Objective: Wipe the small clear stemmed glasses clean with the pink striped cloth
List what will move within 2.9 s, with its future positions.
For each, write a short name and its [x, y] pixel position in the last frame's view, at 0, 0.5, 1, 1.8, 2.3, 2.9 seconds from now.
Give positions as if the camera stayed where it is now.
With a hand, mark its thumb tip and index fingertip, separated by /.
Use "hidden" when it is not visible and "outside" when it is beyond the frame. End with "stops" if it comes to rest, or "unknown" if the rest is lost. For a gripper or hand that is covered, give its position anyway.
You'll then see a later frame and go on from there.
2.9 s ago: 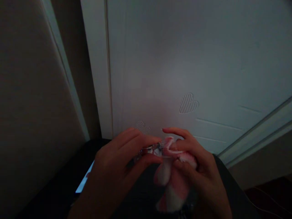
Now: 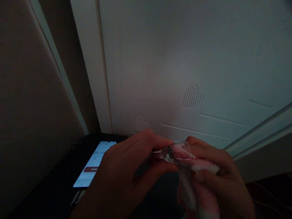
small clear stemmed glass: [169, 154] [171, 158] [166, 154] [173, 154] [170, 161] [170, 169]
pink and white striped cloth: [197, 182] [198, 184] [197, 184] [195, 184] [194, 188] [197, 190]
left hand: [174, 164]/[174, 152] [178, 168]/[174, 158] [171, 165]/[172, 156] [177, 161]/[172, 154] [176, 171]/[167, 163] [180, 183]/[164, 174]

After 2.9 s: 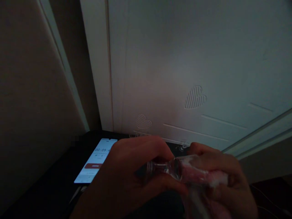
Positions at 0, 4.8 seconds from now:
small clear stemmed glass: [175, 168] [172, 145]
pink and white striped cloth: [203, 190] [200, 181]
left hand: [184, 183]/[168, 174] [171, 150]/[173, 142]
right hand: [207, 196]/[196, 168] [192, 155]/[181, 145]

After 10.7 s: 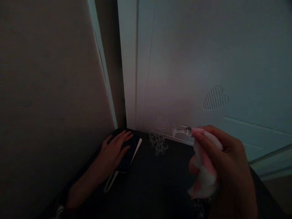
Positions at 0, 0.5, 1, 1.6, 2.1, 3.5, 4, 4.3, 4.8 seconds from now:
small clear stemmed glass: [188, 131] [185, 133] [182, 134] [172, 135] [170, 139] [165, 142] [168, 144] [176, 145] [177, 141]
pink and white striped cloth: [205, 165] hidden hidden [197, 161] [196, 162] [185, 162] [191, 162] [197, 162] [197, 163]
left hand: [132, 146]/[134, 134] [135, 135]/[140, 123] [174, 144]/[177, 132] [169, 133]/[167, 140] [166, 133]/[160, 144] [163, 127]/[159, 141] [166, 127]/[162, 143] [170, 136]/[168, 146] [173, 139]/[170, 135]

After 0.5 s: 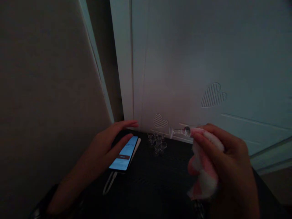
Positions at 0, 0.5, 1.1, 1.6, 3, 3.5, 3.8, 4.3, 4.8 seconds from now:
small clear stemmed glass: [183, 133] [180, 134] [170, 136] [168, 139] [163, 143] [167, 145] [175, 146] [175, 142] [171, 135]
pink and white striped cloth: hidden hidden [196, 162] [195, 163] [184, 163] [190, 163] [196, 163] [196, 164] [194, 158]
left hand: [132, 137]/[137, 124] [173, 145]/[175, 132] [167, 134]/[165, 141] [163, 134]/[158, 145] [161, 128]/[157, 142] [164, 127]/[160, 144] [168, 137]/[167, 147] [171, 140]/[168, 135] [167, 136]/[164, 135]

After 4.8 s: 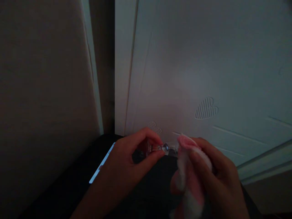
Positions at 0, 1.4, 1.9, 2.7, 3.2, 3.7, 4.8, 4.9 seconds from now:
small clear stemmed glass: [166, 149] [149, 151] [151, 154] [156, 156] [152, 152] [153, 158] [164, 153] [167, 156]
pink and white striped cloth: [190, 178] [188, 186] [184, 190] [193, 183] [185, 185] [187, 188] [193, 190] [195, 191]
left hand: [162, 149]/[159, 148] [152, 137]/[150, 142] [155, 142]/[151, 145] [168, 156]/[174, 156] [161, 150]/[161, 156] [164, 155]/[165, 157] [159, 152]/[171, 156] [162, 154]/[172, 160]
right hand: [189, 152]/[182, 142] [184, 162]/[171, 158] [178, 168]/[166, 160] [188, 160]/[175, 150] [177, 166]/[165, 155] [180, 167]/[169, 158] [188, 167]/[176, 159] [188, 169]/[176, 158]

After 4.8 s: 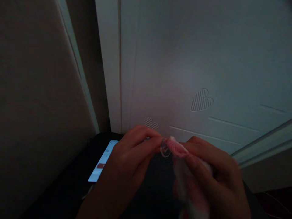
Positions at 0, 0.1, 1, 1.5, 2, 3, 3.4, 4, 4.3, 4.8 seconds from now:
small clear stemmed glass: [161, 148] [163, 150] [170, 156] [153, 153] [160, 159] [147, 152] [162, 160] [161, 158] [164, 159] [159, 157]
pink and white striped cloth: [190, 181] [191, 182] [200, 179] [191, 180] [184, 180] [196, 182] [195, 186] [195, 185] [193, 184] [197, 183]
left hand: [155, 147]/[167, 150] [158, 148]/[169, 153] [168, 155]/[177, 157] [163, 151]/[166, 153] [161, 156]/[168, 160] [158, 153]/[162, 152] [162, 158]/[168, 161] [159, 157]/[166, 162] [162, 157]/[169, 159] [161, 157]/[168, 158]
right hand: [184, 159]/[172, 153] [184, 161]/[172, 152] [200, 156]/[189, 144] [189, 166]/[176, 156] [181, 169]/[169, 157] [187, 162]/[174, 151] [185, 167]/[172, 153] [190, 170]/[178, 154] [186, 170]/[174, 156] [189, 168]/[177, 156]

